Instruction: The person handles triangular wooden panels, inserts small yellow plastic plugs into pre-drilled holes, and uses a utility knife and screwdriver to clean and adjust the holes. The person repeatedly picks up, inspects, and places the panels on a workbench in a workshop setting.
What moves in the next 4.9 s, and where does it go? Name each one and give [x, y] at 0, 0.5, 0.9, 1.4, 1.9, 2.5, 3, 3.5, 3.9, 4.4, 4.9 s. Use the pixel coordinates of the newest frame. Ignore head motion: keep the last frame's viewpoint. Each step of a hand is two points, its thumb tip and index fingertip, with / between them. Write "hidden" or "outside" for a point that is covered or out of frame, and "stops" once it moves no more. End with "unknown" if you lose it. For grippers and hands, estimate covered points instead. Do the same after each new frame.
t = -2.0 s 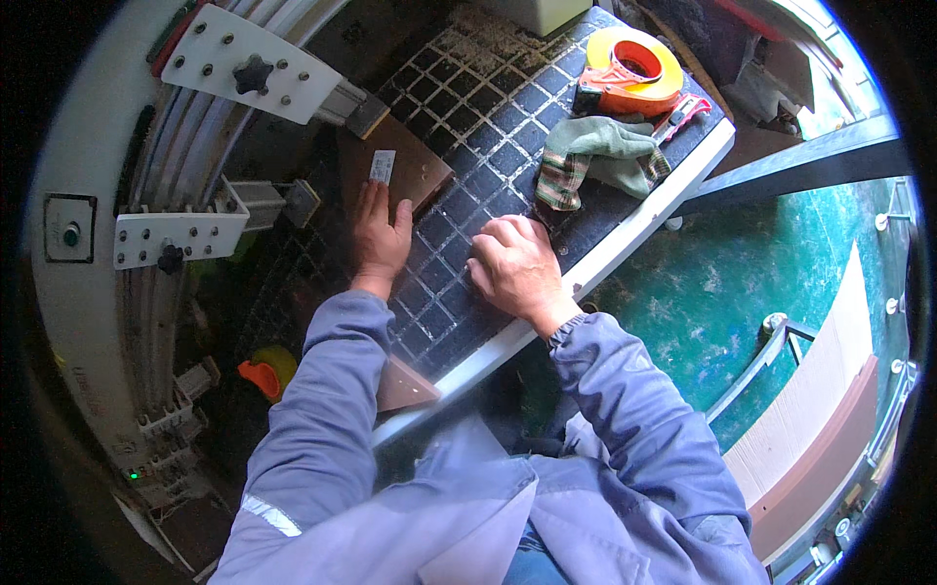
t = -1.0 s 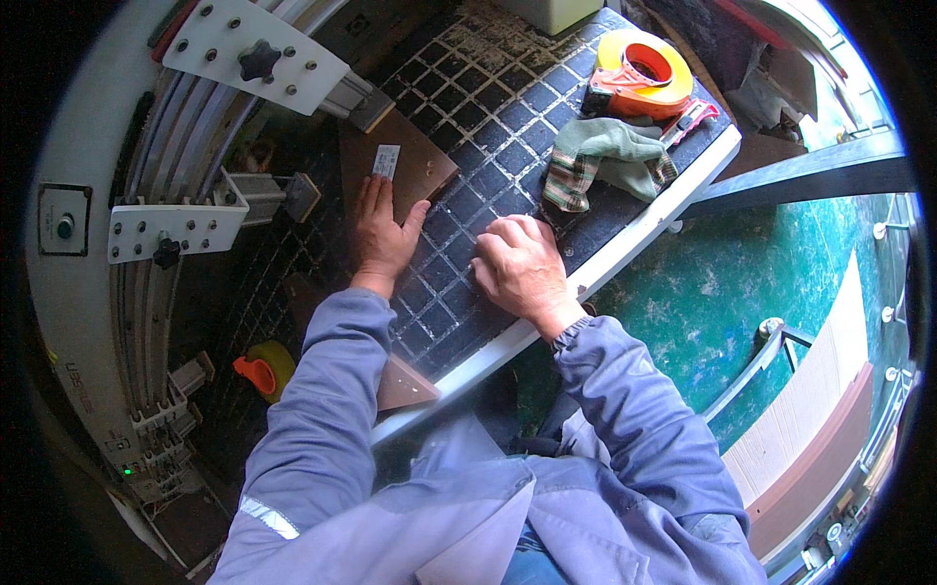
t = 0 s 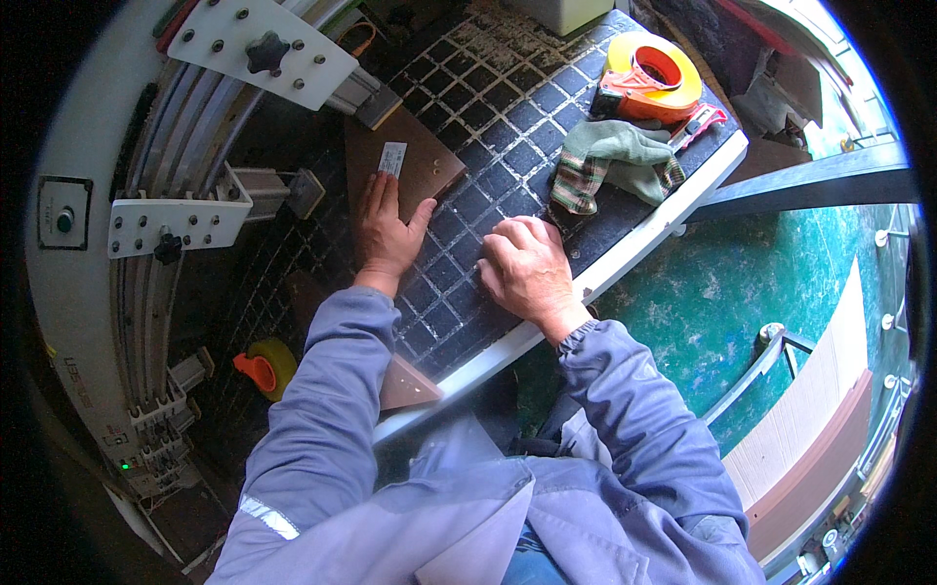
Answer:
triangular brown wooden panel with white label: [398, 161] [397, 161] [420, 183] [456, 237] [477, 314] [481, 465] [472, 506] [402, 526] [397, 526] [385, 575] [392, 559]
left hand: [430, 203]/[390, 177] [430, 203]/[391, 176] [457, 238]/[423, 206] [433, 278]/[401, 259] [444, 372]/[435, 344] [495, 531]/[481, 519] [489, 552]/[472, 542] [395, 566]/[378, 525] [386, 556]/[364, 516] [411, 578]/[356, 532] outside/[376, 546]
right hand: [488, 264]/[492, 244] [487, 263]/[493, 246] [493, 243]/[513, 198] [497, 267]/[519, 216] [512, 344]/[521, 309] [522, 489]/[504, 431] [522, 502]/[506, 462] [560, 450]/[525, 426] [535, 486]/[504, 444] [562, 558]/[534, 536] [568, 505]/[553, 453]

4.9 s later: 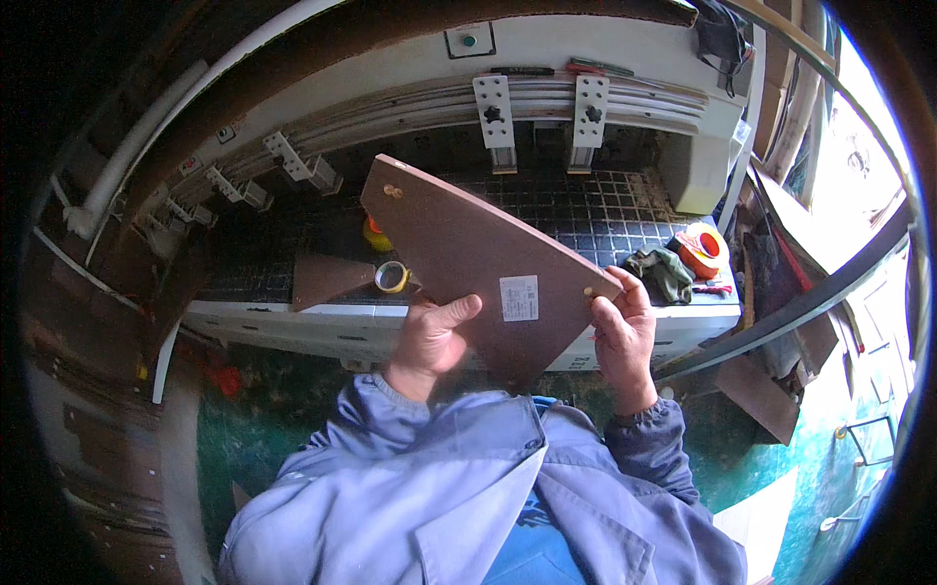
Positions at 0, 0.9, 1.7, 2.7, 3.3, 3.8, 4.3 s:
triangular brown wooden panel with white label: [486, 269] [542, 274] [589, 314] [583, 274] stops
small roll of yellow tape: [391, 276] [391, 276] [391, 276] [393, 275] [452, 279] [490, 343] [484, 349]
small piece of yellow tape: hidden hidden hidden hidden [475, 289] [503, 340] [538, 353]
left hand: [475, 297]/[477, 263] [384, 265]/[391, 248] [371, 332]/[373, 341] [402, 290]/[394, 287] [440, 309]/[435, 303] [483, 363]/[469, 358] [486, 368]/[467, 367]
right hand: [594, 304]/[604, 270] [594, 326]/[595, 309] [613, 343]/[614, 341] [600, 298]/[625, 298] [498, 301]/[500, 269] [507, 340]/[510, 336] [545, 345]/[543, 346]

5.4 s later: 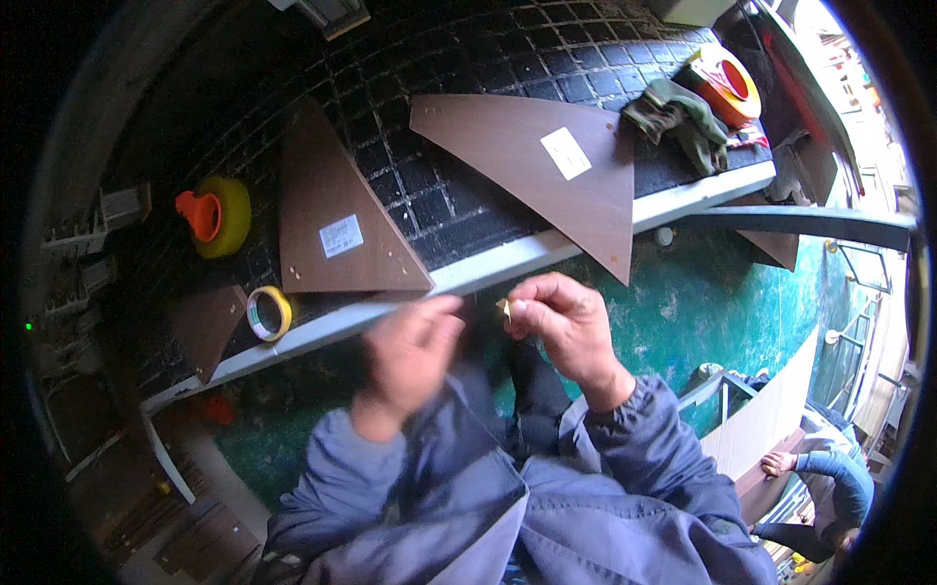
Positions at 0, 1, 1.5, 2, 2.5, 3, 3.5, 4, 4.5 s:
triangular brown wooden panel with white label: [545, 164] [545, 164] [545, 164] [526, 155] [451, 210] [372, 391] [342, 462] [238, 489] [237, 504]
small piece of yellow tape: [504, 310] [460, 235] [458, 203] [401, 188] hidden hidden hidden hidden hidden
left hand: [445, 318]/[440, 300] [454, 237]/[453, 241] [449, 203]/[449, 204] [395, 188]/[401, 178] [399, 237]/[407, 206] [349, 417]/[331, 374] [286, 513]/[281, 478] [249, 499]/[259, 490] [261, 514]/[247, 510]
right hand: [515, 305]/[513, 301] [464, 249]/[465, 209] [453, 225]/[454, 185] [489, 202]/[497, 91] [449, 264]/[421, 137] [406, 456]/[319, 355] [352, 425]/[346, 377] [222, 483]/[213, 450] [216, 494]/[209, 471]

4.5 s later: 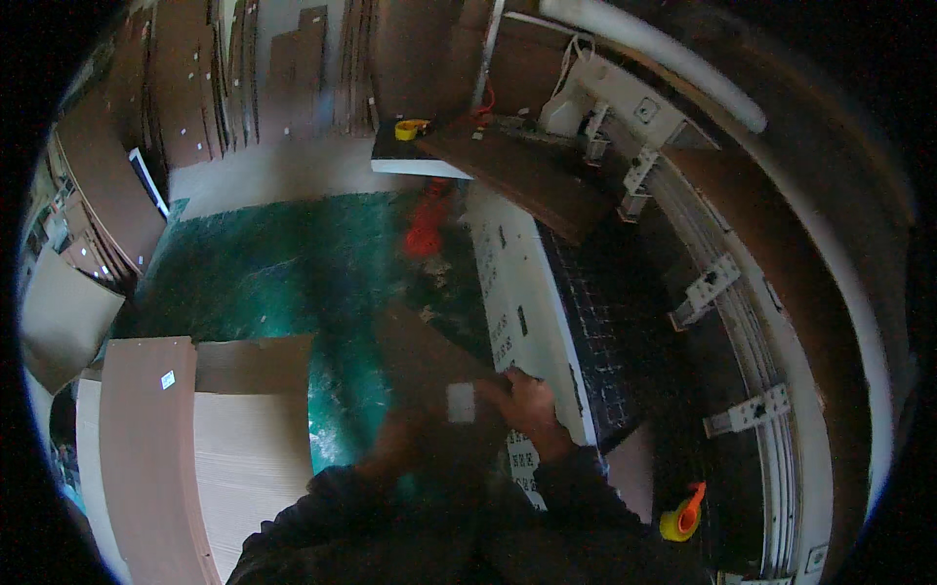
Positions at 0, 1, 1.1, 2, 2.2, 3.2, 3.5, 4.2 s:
triangular brown wooden panel with white label: [447, 388] [287, 162] [289, 158] [363, 76] [383, 68] [373, 58] [367, 66] [357, 75]
metal air blow gun with red hose: hidden [475, 39] [475, 39] [497, 35] [492, 37] [440, 13] [403, 24] [385, 32]
left hand: [433, 429]/[439, 403] [270, 163]/[278, 166] [272, 156]/[280, 160] [353, 73]/[352, 79] [370, 67]/[371, 71] [365, 65]/[365, 65] [360, 74]/[359, 74] [354, 84]/[353, 85]
right hand: [485, 385]/[504, 380] [436, 127]/[442, 120] [442, 117]/[448, 110] [500, 51]/[506, 58] [493, 51]/[502, 55] [445, 29]/[444, 25] [396, 41]/[398, 36] [377, 46]/[378, 44]

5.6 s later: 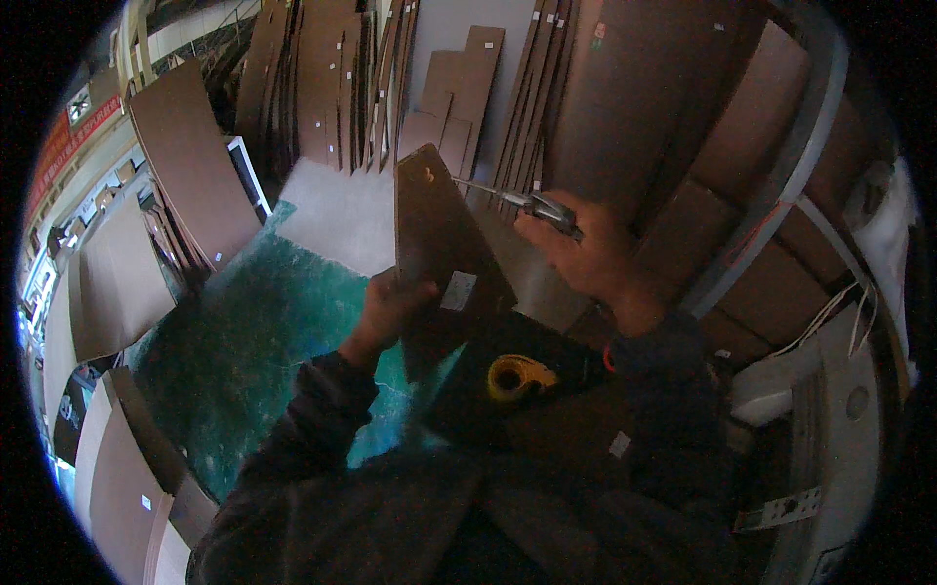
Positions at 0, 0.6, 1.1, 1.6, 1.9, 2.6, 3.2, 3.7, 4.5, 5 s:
triangular brown wooden panel with white label: [442, 263] [452, 264] [443, 265] [448, 258] [450, 260] [354, 286] [321, 314] [279, 356] [254, 383] [225, 427]
metal air blow gun with red hose: [539, 208] [531, 218] [552, 205] [537, 207] [524, 211] [701, 230] [757, 271] hidden hidden hidden
left hand: [430, 286]/[432, 271] [438, 288]/[437, 277] [430, 288]/[432, 273] [430, 286]/[437, 268] [434, 288]/[438, 270] [327, 288]/[343, 282] [280, 325]/[305, 309] [256, 374]/[270, 357] [226, 400]/[249, 374] [217, 458]/[230, 431]
right hand: [522, 223]/[528, 222] [511, 232]/[524, 225] [536, 216]/[532, 223] [514, 219]/[522, 214] [503, 229]/[513, 219] [685, 236]/[697, 230] [745, 269]/[747, 262] [728, 256]/[731, 252] [547, 285]/[553, 276] [310, 434]/[306, 432]

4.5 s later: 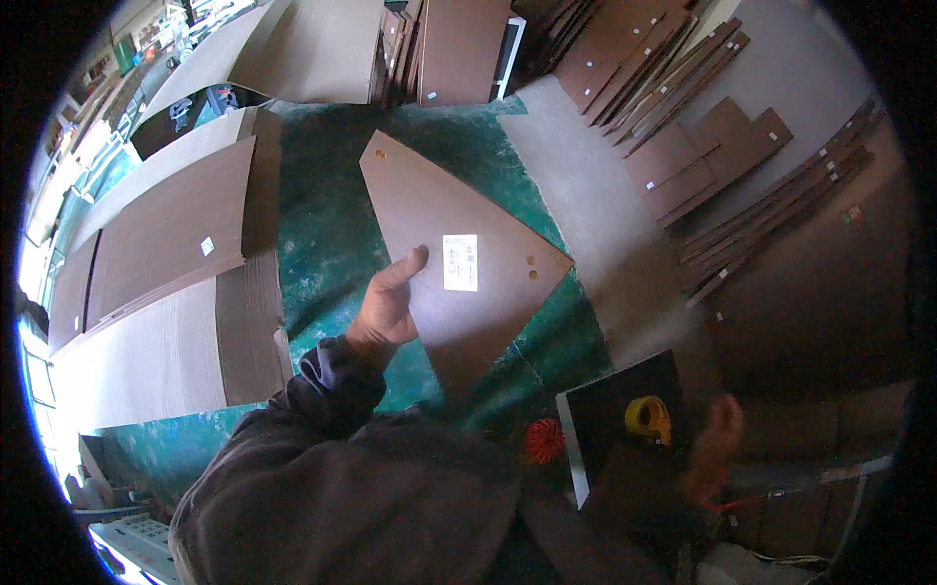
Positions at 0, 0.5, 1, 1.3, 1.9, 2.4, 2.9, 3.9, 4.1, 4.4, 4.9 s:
triangular brown wooden panel with white label: [457, 256] [398, 278] [207, 401] [139, 462] [130, 530] [108, 527] hidden hidden hidden hidden hidden
left hand: [415, 247]/[453, 240] [361, 302]/[395, 282] [199, 432]/[220, 424] [138, 483]/[146, 469] [138, 542]/[133, 536] [112, 533]/[113, 531] unknown
right hand: [721, 396]/[726, 393] [449, 334]/[442, 327] [273, 413]/[272, 410] [189, 447]/[192, 441] [101, 477]/[102, 480] unknown

